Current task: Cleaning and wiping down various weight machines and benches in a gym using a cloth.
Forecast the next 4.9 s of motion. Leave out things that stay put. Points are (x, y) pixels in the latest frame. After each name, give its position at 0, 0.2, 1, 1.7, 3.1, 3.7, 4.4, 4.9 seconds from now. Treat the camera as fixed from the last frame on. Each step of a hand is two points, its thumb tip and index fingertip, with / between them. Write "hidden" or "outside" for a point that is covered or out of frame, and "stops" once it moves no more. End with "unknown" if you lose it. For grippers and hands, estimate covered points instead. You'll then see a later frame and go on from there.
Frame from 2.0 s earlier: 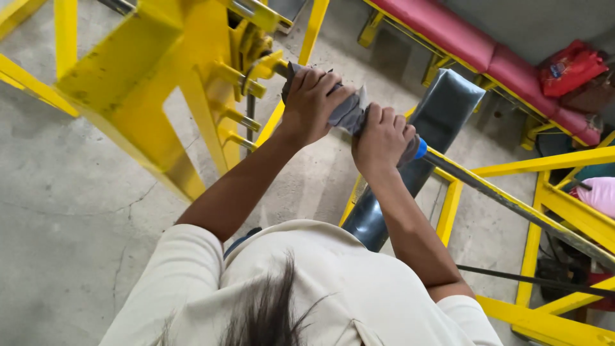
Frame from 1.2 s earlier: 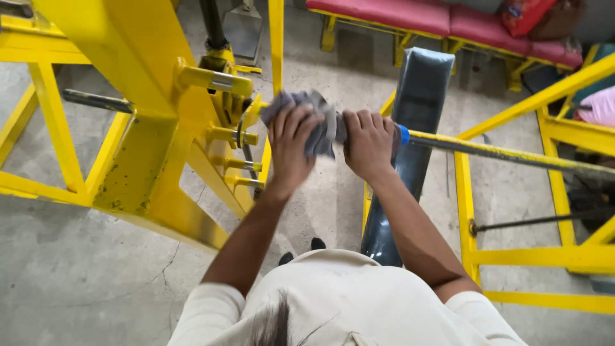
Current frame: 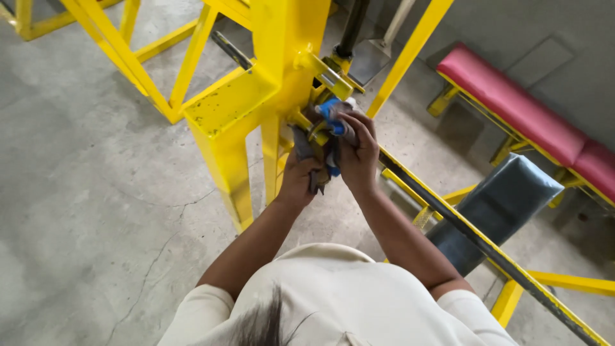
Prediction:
dark gray cloth: (307, 156) (324, 177) (309, 137) (217, 143) (276, 111) (258, 90) (311, 107) (302, 140)
blue and white cloth: (333, 120) (317, 135) (326, 116) (340, 105) (307, 141) (306, 112) (331, 193) (373, 199)
left hand: (319, 161)/(317, 133) (324, 155)/(320, 132) (319, 132)/(322, 117) (242, 179)/(220, 126) (262, 117)/(291, 123) (248, 134)/(273, 72) (307, 148)/(323, 103) (301, 126)/(329, 128)
right hand: (342, 139)/(336, 119) (331, 149)/(319, 133) (341, 138)/(335, 111) (351, 134)/(366, 106) (295, 150)/(316, 129) (296, 119)/(316, 74) (330, 171)/(345, 154) (328, 197)/(352, 192)

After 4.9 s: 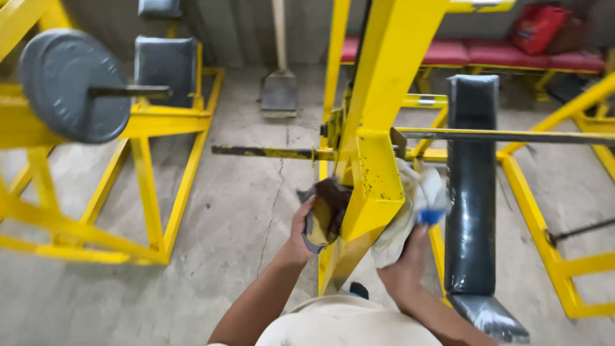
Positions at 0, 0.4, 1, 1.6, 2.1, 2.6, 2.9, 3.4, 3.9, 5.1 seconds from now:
dark gray cloth: (325, 213) (339, 196) (341, 203) (331, 220) (332, 247) (344, 202) (334, 219) (319, 204) (328, 232) (346, 235)
blue and white cloth: (413, 210) (425, 224) (389, 211) (387, 233) (366, 260) (350, 281) (371, 249) (349, 248) (374, 246) (367, 261)
left hand: (316, 205)/(335, 186) (342, 220)/(347, 211) (350, 222)/(357, 201) (341, 243)/(331, 205) (346, 273)/(350, 256) (361, 238)/(378, 220) (351, 235)/(356, 217) (324, 199)/(340, 191) (346, 261)/(334, 225) (368, 248)/(373, 238)
right hand: (378, 236)/(393, 217) (422, 246)/(408, 221) (362, 232)/(376, 212) (359, 249)/(365, 225) (349, 241)/(340, 231) (342, 261)/(336, 245) (380, 209)/(365, 196) (332, 262)/(331, 246) (365, 252)/(354, 239) (346, 221)/(328, 229)

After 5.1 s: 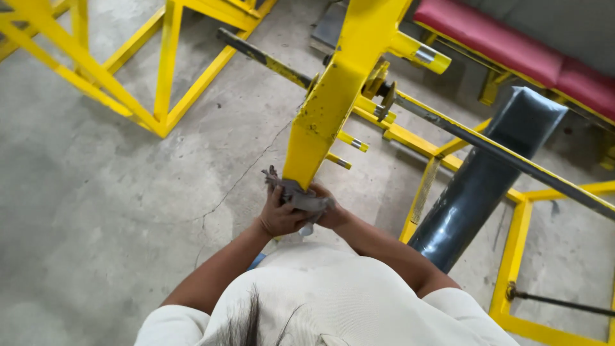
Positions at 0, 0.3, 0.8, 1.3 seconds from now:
dark gray cloth: (296, 194) (296, 172) (275, 107) (238, 91)
blue and white cloth: (307, 229) (320, 212) (327, 155) (292, 94)
left hand: (310, 217)/(317, 210) (317, 196)/(289, 143) (290, 144)/(284, 105) (229, 112)/(254, 53)
right hand: (310, 185)/(291, 182) (332, 153)/(306, 151) (296, 185)/(306, 154) (278, 106)/(297, 64)

